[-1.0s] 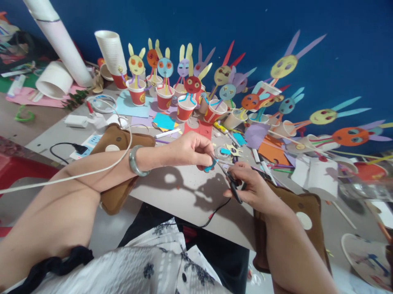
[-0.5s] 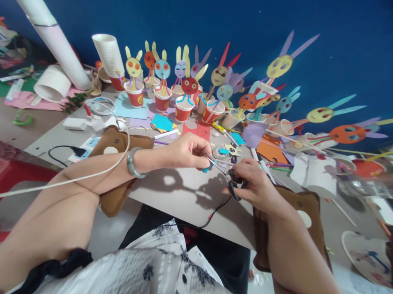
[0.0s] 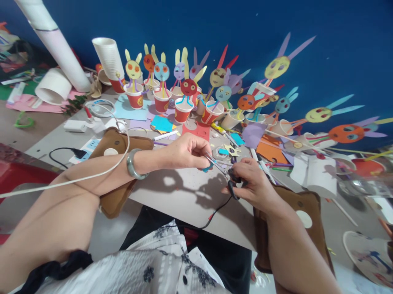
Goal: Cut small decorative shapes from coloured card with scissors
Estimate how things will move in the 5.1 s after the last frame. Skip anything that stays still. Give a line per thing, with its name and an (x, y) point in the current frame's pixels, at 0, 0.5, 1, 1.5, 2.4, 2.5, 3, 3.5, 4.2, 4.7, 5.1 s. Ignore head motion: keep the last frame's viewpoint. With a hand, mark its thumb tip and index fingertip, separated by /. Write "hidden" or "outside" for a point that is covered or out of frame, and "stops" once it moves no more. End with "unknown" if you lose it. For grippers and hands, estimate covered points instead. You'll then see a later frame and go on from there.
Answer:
black-handled scissors: (228, 177) (227, 177) (244, 165) (231, 163) (228, 169) (230, 168) (228, 166) (232, 163) (233, 162) stops
small blue card piece: (208, 167) (210, 166) (211, 164) (217, 167) (216, 169) (216, 169) (215, 166) stops
left hand: (208, 165)/(208, 163) (209, 166)/(209, 162) (214, 165)/(211, 161) (220, 165)/(213, 162) (225, 181)/(213, 171) (222, 177)/(213, 172) (227, 173)/(215, 173) (217, 170)/(210, 170) (214, 169)/(210, 167) (213, 169)/(208, 166) (212, 170)/(206, 166)
right hand: (220, 184)/(238, 184) (219, 182)/(236, 183) (231, 177)/(237, 182) (216, 173)/(217, 178) (211, 176)/(221, 184) (212, 175)/(221, 182) (211, 174)/(217, 179) (212, 173)/(219, 176) (218, 167)/(223, 174) (217, 165)/(223, 169) (215, 166)/(220, 168)

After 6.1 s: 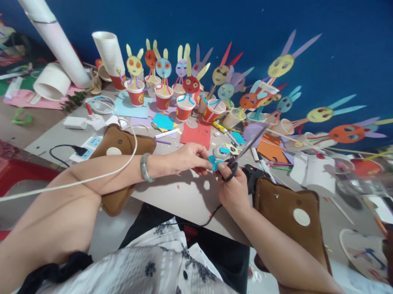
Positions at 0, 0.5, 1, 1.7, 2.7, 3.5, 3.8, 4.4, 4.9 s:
black-handled scissors: (236, 159) (242, 158) (241, 157) (227, 165) (221, 168) stops
small blue card piece: (216, 163) (215, 159) (206, 134) (198, 127) (214, 169) (215, 166) (214, 165) stops
left hand: (217, 167)/(209, 161) (212, 160)/(205, 154) (204, 137)/(197, 127) (195, 130)/(193, 122) (211, 175)/(213, 165) (215, 175)/(208, 173) (216, 171)/(205, 172) (212, 172)/(207, 171) (213, 170)/(204, 169)
right hand: (217, 163)/(221, 168) (225, 159)/(227, 167) (231, 159)/(221, 165) (230, 170)/(232, 170) (211, 173)/(214, 172) (212, 170)/(216, 173) (217, 164)/(216, 171) (212, 167)/(214, 171) (212, 167)/(214, 170)

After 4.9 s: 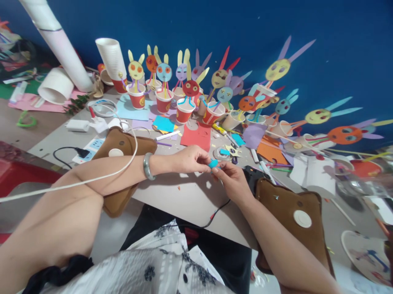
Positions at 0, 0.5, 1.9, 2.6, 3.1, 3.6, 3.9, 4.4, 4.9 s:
small blue card piece: (213, 164) (225, 156) (209, 164) (164, 153) (170, 156) stops
red card sheet: (196, 136) (196, 136) (196, 136) (201, 126) (204, 123) (224, 142) (224, 147) (198, 135) (198, 135)
left hand: (212, 171)/(204, 171) (188, 131)/(191, 131) (187, 143)/(186, 148) (191, 122)/(194, 124) (192, 121)/(197, 121) (205, 144)/(204, 150) (200, 143)/(203, 150) (181, 141)/(183, 143) (167, 152)/(171, 155)
right hand: (212, 168)/(214, 172) (223, 158)/(226, 163) (210, 168)/(212, 171) (167, 154)/(171, 160) (185, 156)/(187, 152) (226, 145)/(226, 149) (224, 149)/(223, 151) (236, 169)/(236, 171) (233, 176)/(236, 175)

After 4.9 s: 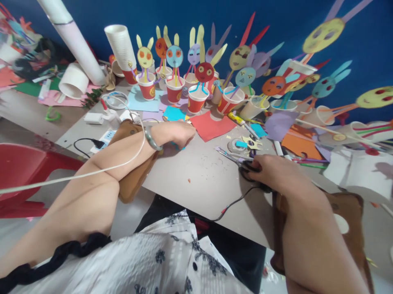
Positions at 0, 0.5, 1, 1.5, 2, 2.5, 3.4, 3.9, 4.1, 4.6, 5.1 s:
black-handled scissors: (239, 163) (240, 165) (254, 143) (218, 147) (214, 147) (233, 142) (250, 143) (250, 143) (243, 145) (242, 146) (258, 146)
small blue card piece: (182, 148) (211, 140) (219, 128) (222, 128) (222, 129) (224, 135) (238, 149) (233, 154) (232, 151) (231, 153) (244, 148)
left hand: (178, 144)/(182, 148) (211, 139)/(212, 134) (221, 126)/(217, 121) (224, 129)/(218, 119) (224, 130)/(218, 120) (225, 133)/(221, 127) (235, 158)/(235, 151) (237, 156)/(231, 154) (233, 151)/(229, 151) (231, 149)/(229, 151) (220, 106)/(217, 111)
right hand: (251, 170)/(254, 170) (252, 173)/(254, 171) (244, 153)/(260, 157) (221, 164)/(220, 164) (219, 163)/(220, 168) (231, 153)/(233, 159) (232, 154)/(237, 158) (231, 154)/(233, 161) (227, 157)/(234, 161) (224, 158)/(235, 162) (239, 150)/(247, 159)

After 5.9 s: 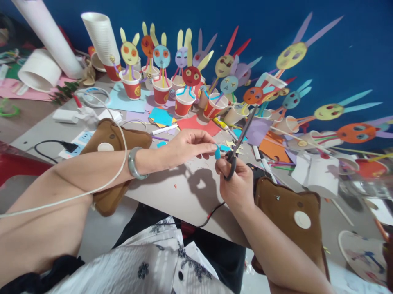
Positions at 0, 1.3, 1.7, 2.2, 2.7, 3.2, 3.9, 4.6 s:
black-handled scissors: (233, 154) (219, 159) (214, 161) stops
small blue card piece: (218, 154) (214, 137) stops
left hand: (219, 146)/(214, 148) (213, 140)/(210, 142) stops
right hand: (216, 158)/(220, 165) (209, 171)/(207, 169) (206, 175)/(204, 175) (207, 174)/(206, 176) (206, 173)/(209, 178) (206, 172)/(207, 176) (210, 176)/(207, 179) (209, 175)/(208, 179)

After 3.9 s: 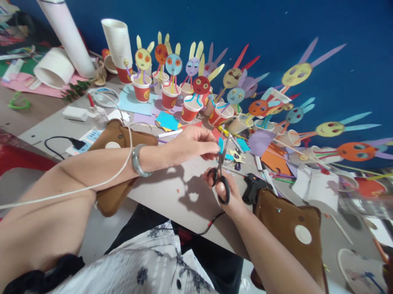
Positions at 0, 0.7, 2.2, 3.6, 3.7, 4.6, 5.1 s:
black-handled scissors: (219, 169) (220, 168) (224, 166) (236, 168) (236, 168) (230, 165) (232, 164)
small blue card piece: (221, 145) (221, 145) (222, 147) (221, 167) (219, 166) (186, 150) (173, 156)
left hand: (218, 148)/(215, 150) (218, 147)/(216, 150) (221, 147)/(217, 149) (222, 172)/(218, 168) (221, 170)/(216, 169) (187, 149)/(187, 149) (177, 150)/(176, 149)
right hand: (217, 184)/(211, 186) (215, 183)/(212, 187) (217, 174)/(215, 184) (213, 173)/(217, 174) (213, 172)/(215, 174) (211, 168)/(214, 172) (213, 168)/(215, 171)

